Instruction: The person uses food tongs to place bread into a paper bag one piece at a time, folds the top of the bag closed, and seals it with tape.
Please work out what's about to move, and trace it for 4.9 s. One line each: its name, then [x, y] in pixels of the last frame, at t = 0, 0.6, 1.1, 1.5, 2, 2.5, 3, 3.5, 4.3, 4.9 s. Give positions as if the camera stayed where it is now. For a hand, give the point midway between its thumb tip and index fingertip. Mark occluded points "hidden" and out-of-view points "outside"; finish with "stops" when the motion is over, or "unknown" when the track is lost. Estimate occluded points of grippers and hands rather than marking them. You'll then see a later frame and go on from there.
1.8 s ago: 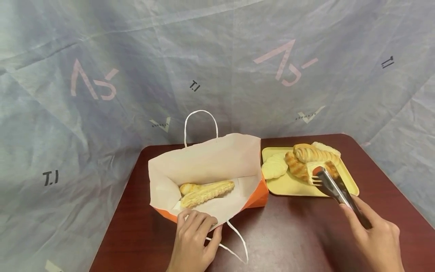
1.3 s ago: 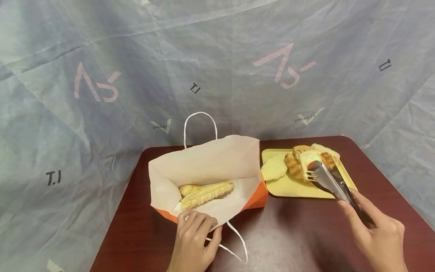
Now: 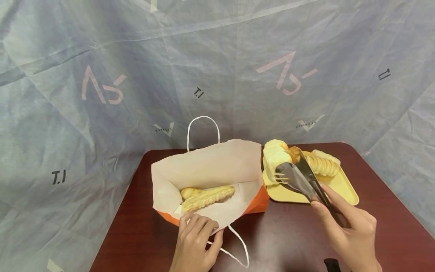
metal food tongs: [311, 187] [279, 185] [264, 188] [257, 189] [254, 191] [249, 199] [247, 199] [258, 199] [314, 196] [345, 192]
short pale yellow bread roll: [279, 159] [248, 162] [234, 167] [228, 171] [225, 174] [219, 187] [211, 183] stops
right hand: [319, 197] [290, 194] [274, 193] [267, 196] [264, 197] [256, 202] [257, 203] [265, 205] [316, 203] [349, 201]

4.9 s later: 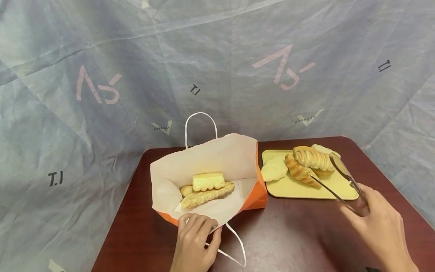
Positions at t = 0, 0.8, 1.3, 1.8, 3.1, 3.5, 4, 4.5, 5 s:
metal food tongs: [343, 187] [339, 182] [341, 181] [342, 175] [345, 172] [340, 172] [332, 170] [326, 171] [321, 171]
striped oblong bread loaf: [316, 159] [316, 159] [316, 159] [313, 158] [322, 155] [314, 151] [305, 150] [298, 150] [291, 148]
right hand: [348, 196] [348, 188] [349, 184] [348, 177] [348, 178] [342, 174] [334, 173] [326, 175] [321, 174]

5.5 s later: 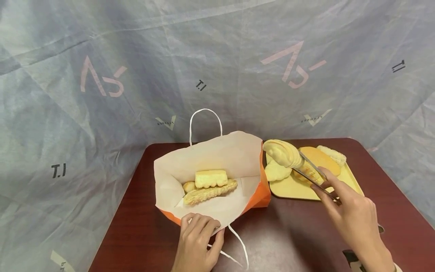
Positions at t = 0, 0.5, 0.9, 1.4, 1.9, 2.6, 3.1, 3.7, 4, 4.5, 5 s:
metal food tongs: [314, 177] [304, 177] [300, 177] [292, 176] [289, 178] [278, 179] [266, 183] [257, 186] stops
striped oblong bread loaf: [283, 154] [270, 156] [267, 157] [259, 157] [255, 160] [241, 165] [227, 174] [217, 179] [215, 179] [215, 178] [215, 201]
right hand: [316, 181] [306, 181] [303, 181] [296, 179] [294, 182] [285, 183] [273, 188] [262, 190] [258, 189] [259, 189] [262, 189]

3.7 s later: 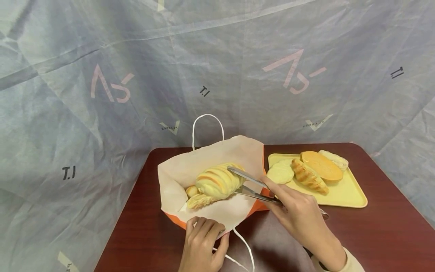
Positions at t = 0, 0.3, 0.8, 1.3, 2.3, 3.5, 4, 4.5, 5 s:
metal food tongs: [258, 188] [254, 188] [254, 188] [255, 189] [300, 190] [332, 185] [328, 186] stops
striped oblong bread loaf: [220, 181] [217, 182] [217, 180] [217, 203] stops
right hand: [263, 192] [259, 191] [260, 191] [263, 192] [302, 192] [332, 189] [330, 191] stops

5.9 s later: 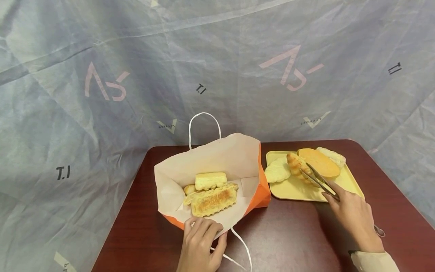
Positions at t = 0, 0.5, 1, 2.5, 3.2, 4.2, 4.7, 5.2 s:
metal food tongs: [325, 186] [323, 183] [319, 180] [307, 177] [289, 181] [259, 189] [255, 174] [265, 174]
golden croissant: [302, 168] [298, 164] [292, 159] [270, 150] [252, 155] [220, 172] [221, 174] [241, 176]
right hand: [326, 188] [324, 186] [322, 184] [308, 184] [291, 185] [262, 192] [257, 178] [267, 178]

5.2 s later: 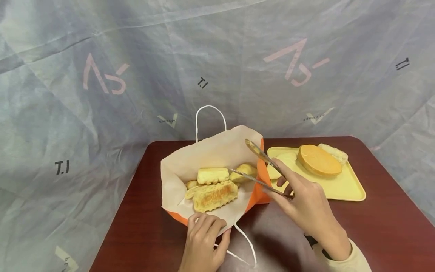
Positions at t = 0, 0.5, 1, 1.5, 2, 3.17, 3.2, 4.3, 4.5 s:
metal food tongs: [267, 172] [303, 168] [311, 167] [319, 172] [329, 182] [333, 181] [333, 182] [326, 181] [325, 179]
right hand: [269, 177] [303, 172] [312, 171] [321, 176] [331, 183] [339, 182] [339, 181] [330, 183] [329, 182]

